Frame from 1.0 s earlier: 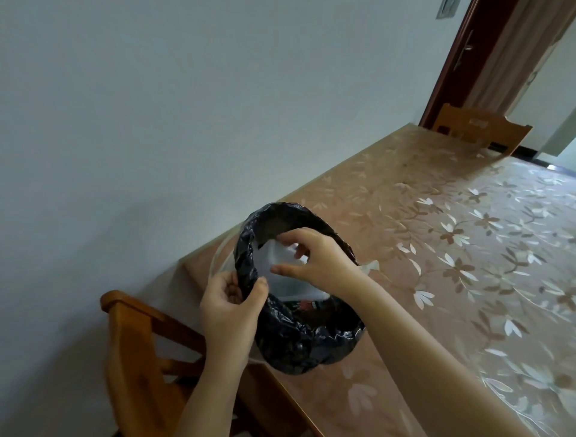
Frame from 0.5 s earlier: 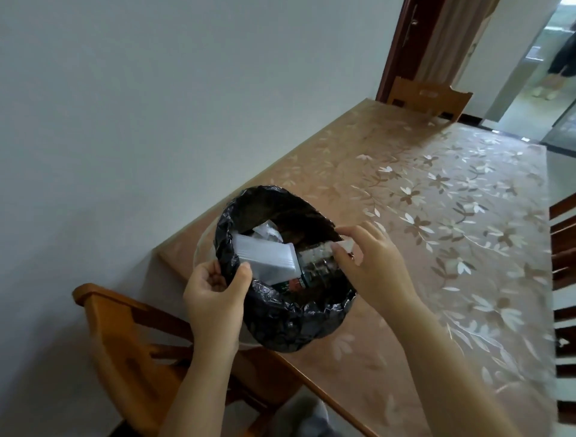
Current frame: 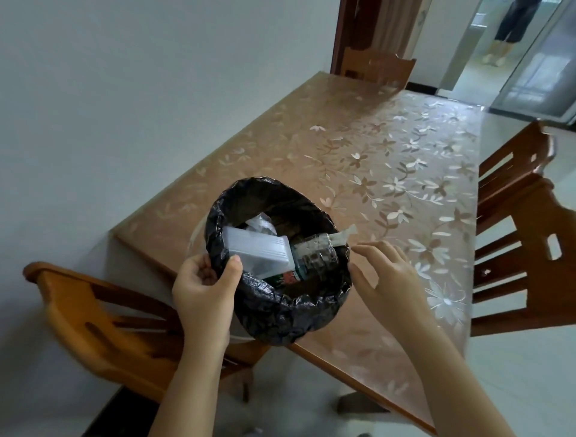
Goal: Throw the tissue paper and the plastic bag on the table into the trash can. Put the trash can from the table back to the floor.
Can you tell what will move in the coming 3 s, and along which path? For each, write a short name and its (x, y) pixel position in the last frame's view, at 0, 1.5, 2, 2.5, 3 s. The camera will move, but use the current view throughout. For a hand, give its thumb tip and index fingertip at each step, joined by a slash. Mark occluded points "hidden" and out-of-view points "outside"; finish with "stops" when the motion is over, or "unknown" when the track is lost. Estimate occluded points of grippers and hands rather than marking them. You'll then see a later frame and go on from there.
small trash can with black liner: (275, 261) outside outside outside outside
left hand: (235, 255)/(227, 254) outside outside outside outside
right hand: (351, 264)/(352, 249) outside outside outside outside

